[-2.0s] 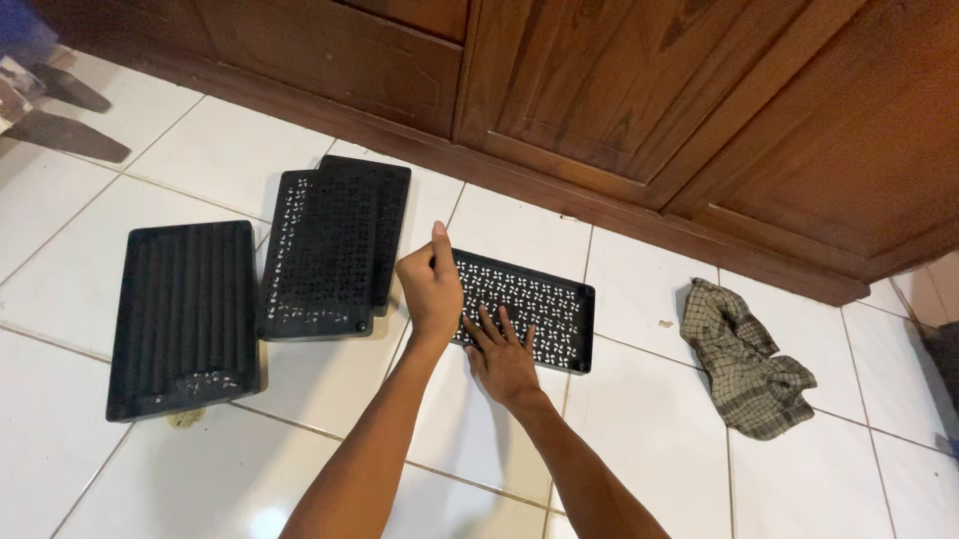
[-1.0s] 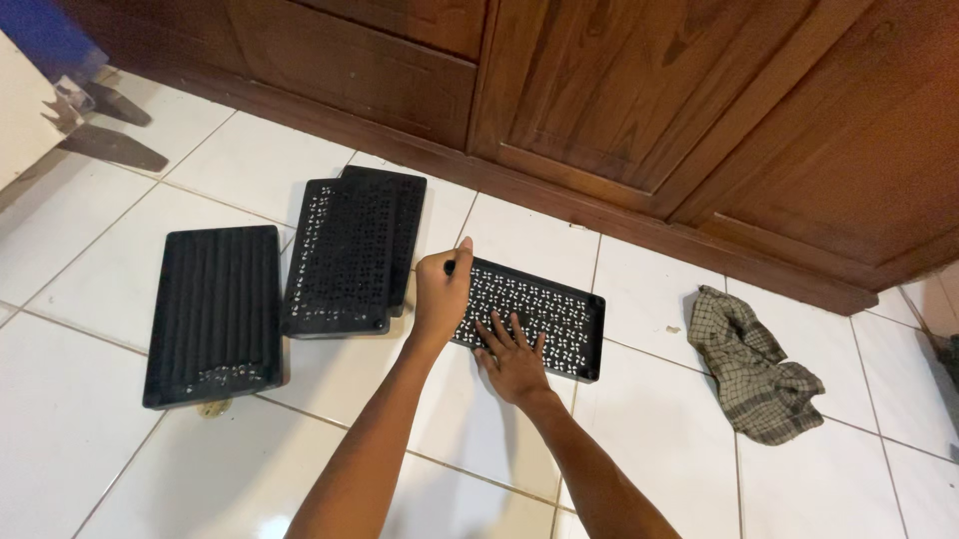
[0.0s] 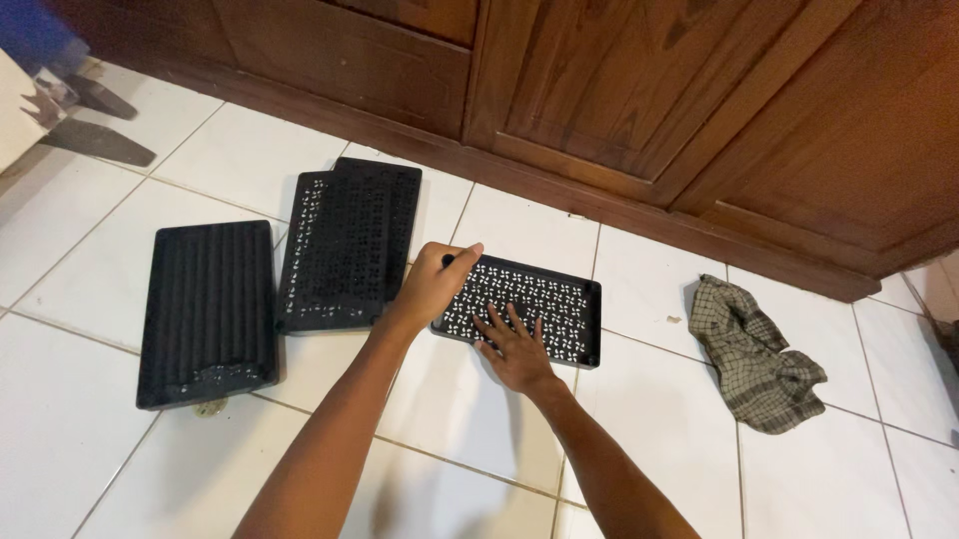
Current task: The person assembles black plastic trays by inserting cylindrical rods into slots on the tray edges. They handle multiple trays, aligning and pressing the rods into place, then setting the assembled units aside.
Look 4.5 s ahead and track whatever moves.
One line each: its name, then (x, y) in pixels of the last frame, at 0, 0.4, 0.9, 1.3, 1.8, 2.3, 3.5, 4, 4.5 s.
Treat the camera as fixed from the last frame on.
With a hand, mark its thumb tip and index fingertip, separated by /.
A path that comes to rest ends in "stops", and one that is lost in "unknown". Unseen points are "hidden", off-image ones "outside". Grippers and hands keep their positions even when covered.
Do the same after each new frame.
black perforated plastic tray: (520, 308) (517, 310) (507, 322) (504, 301) stops
black cylindrical rod: (448, 262) (443, 251) (436, 269) (434, 274) (437, 305) (432, 300) (433, 276) hidden hidden
left hand: (478, 249)/(457, 287) (466, 258)/(446, 251) (440, 283)/(440, 268) (450, 281)/(440, 267) (450, 321)/(446, 315) (432, 328)/(430, 315) (458, 257)/(447, 290) (502, 230)/(454, 257) (487, 234)/(468, 247)
right hand: (475, 343)/(475, 319) (449, 314)/(447, 283) (437, 293)/(435, 289) (436, 296)/(425, 291) (459, 351)/(455, 318) (456, 341)/(450, 316) (456, 341)/(451, 316) (453, 338)/(450, 314) (437, 344)/(431, 319)

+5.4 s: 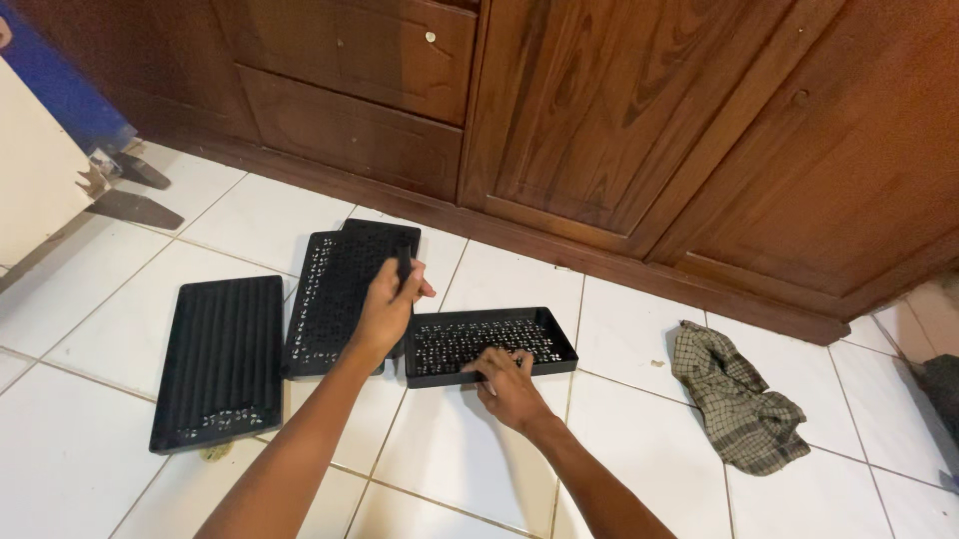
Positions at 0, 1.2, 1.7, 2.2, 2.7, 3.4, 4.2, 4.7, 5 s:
black perforated plastic tray: (489, 346) (470, 136) (533, 129) (576, 80) outside outside outside outside outside
black cylindrical rod: (406, 299) outside outside (263, 87) (330, 42) (355, 36) (412, 85) (384, 91) (385, 99)
left hand: (420, 270)/(424, 271) outside outside outside/(473, 4) outside outside outside/(651, 16) outside/(570, 23) outside/(542, 61)
right hand: (483, 391)/(467, 372) (527, 23)/(507, 15) (569, 12)/outside (576, 120)/outside (689, 50)/outside (733, 9)/outside (710, 49)/outside (664, 52)/outside (672, 81)/outside

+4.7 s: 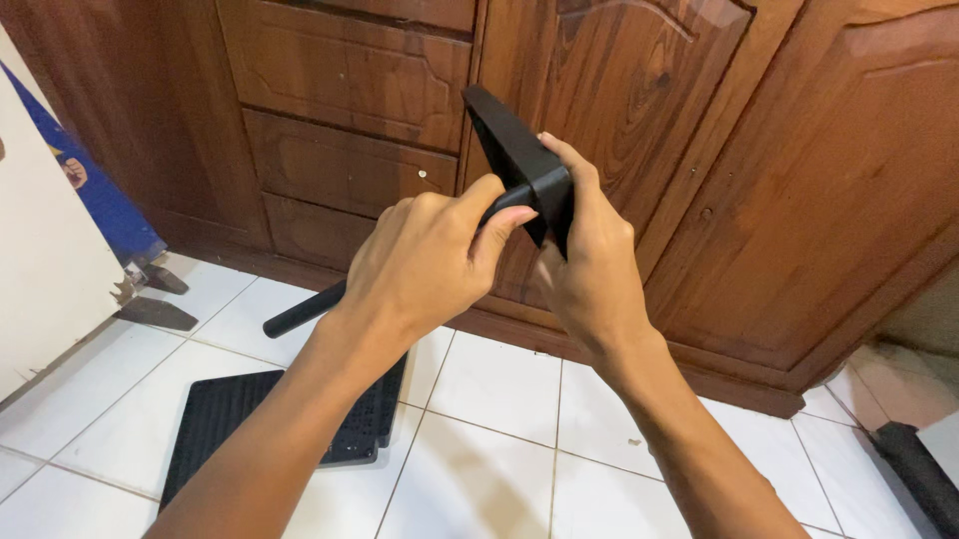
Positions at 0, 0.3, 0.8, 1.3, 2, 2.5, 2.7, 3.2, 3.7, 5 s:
black perforated plastic tray: (524, 168) (530, 176) (520, 159) (511, 153) (510, 167) (504, 174) (504, 181) (518, 185) (499, 188) (498, 193)
black cylindrical rod: (402, 260) (402, 263) (428, 303) (434, 291) (393, 268) (410, 272) (399, 271) (413, 274) (411, 301) (407, 313)
left hand: (525, 210)/(493, 225) (514, 201)/(482, 239) (530, 205)/(530, 280) (544, 214)/(517, 267) (512, 205)/(491, 217) (505, 206)/(479, 256) (494, 212)/(477, 242) (503, 212)/(475, 250) (499, 222)/(471, 271) (483, 215)/(470, 269)
right hand: (546, 231)/(549, 138) (551, 246)/(536, 131) (535, 238)/(568, 160) (559, 237)/(557, 149) (554, 240)/(534, 150) (552, 235)/(529, 147) (543, 237)/(525, 157) (553, 239)/(531, 157) (557, 253)/(528, 167) (544, 246)/(512, 170)

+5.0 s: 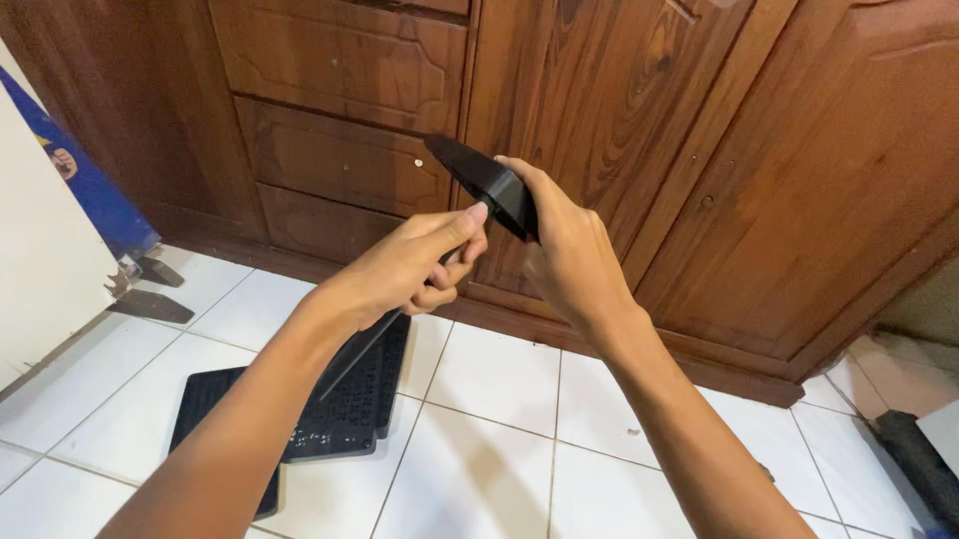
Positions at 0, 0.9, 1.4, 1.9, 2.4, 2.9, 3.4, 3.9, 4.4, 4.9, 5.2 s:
black perforated plastic tray: (493, 183) (545, 208) (633, 240) (658, 259) (572, 213) (518, 233) (498, 245) (498, 317) (478, 383) (483, 407) (482, 423)
black cylindrical rod: (402, 304) (451, 269) (530, 305) (541, 291) (472, 295) (418, 261) (387, 276) (430, 268) (424, 310) (399, 354) (402, 382)
left hand: (477, 205)/(465, 260) (530, 219)/(499, 221) (603, 232)/(598, 279) (633, 246)/(604, 264) (538, 206)/(537, 260) (495, 213)/(479, 245) (478, 218)/(450, 232) (450, 282)/(421, 272) (415, 318)/(422, 303) (389, 362)/(398, 353) (393, 395)/(391, 389)
right hand: (540, 237)/(507, 160) (552, 232)/(559, 170) (655, 260)/(647, 203) (672, 260)/(676, 210) (596, 235)/(583, 177) (533, 228)/(535, 174) (509, 235)/(511, 182) (530, 282)/(531, 244) (521, 337)/(528, 310) (512, 373)/(517, 346) (493, 390)/(496, 355)

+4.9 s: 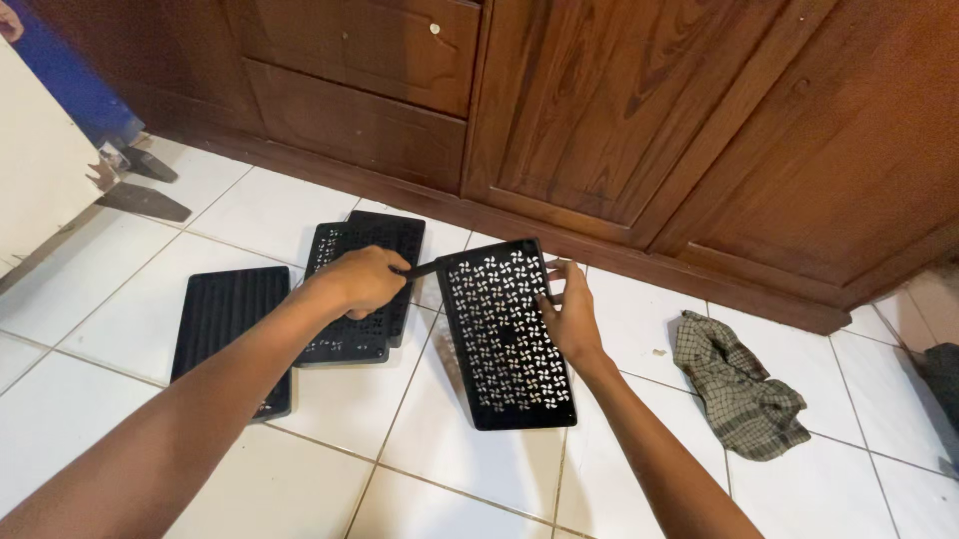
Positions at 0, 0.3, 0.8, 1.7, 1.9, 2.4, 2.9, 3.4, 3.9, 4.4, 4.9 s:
black perforated plastic tray: (506, 334) (504, 350) (497, 362) (491, 348) (494, 341) (505, 334) (507, 334) (516, 335) stops
black cylindrical rod: (411, 273) (414, 304) hidden hidden hidden hidden (439, 316) (447, 328) (445, 332) (447, 308) (444, 309)
left hand: (398, 282)/(409, 271) (404, 319)/(402, 311) (401, 324)/(393, 336) (453, 297)/(451, 298) (459, 288)/(456, 288) (471, 288)/(473, 292) (448, 326)/(454, 316) (449, 349)/(454, 338) (464, 339)/(459, 333) (467, 279)/(457, 316) (467, 290)/(458, 305)
right hand: (541, 298)/(549, 267) (518, 315)/(522, 277) (454, 388)/(492, 320) (498, 399)/(485, 358) (495, 392)/(489, 351) (491, 376)/(501, 345) (497, 378)/(493, 354) (488, 380)/(480, 361) (484, 379)/(474, 363) stops

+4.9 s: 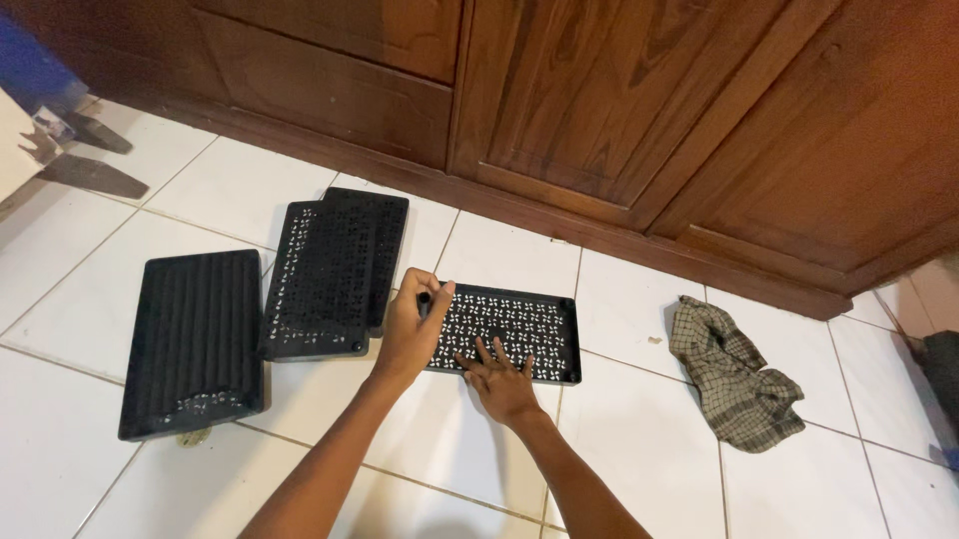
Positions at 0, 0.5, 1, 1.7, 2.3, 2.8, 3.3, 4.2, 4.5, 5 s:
left hand: (449, 283)/(440, 299) (464, 269)/(444, 306) (415, 326)/(409, 324) (402, 337)/(405, 340) (477, 304)/(482, 287) (450, 264)/(433, 309) (440, 276)/(434, 294) (424, 321)/(419, 312) (425, 327)/(424, 315) (419, 349)/(419, 334)

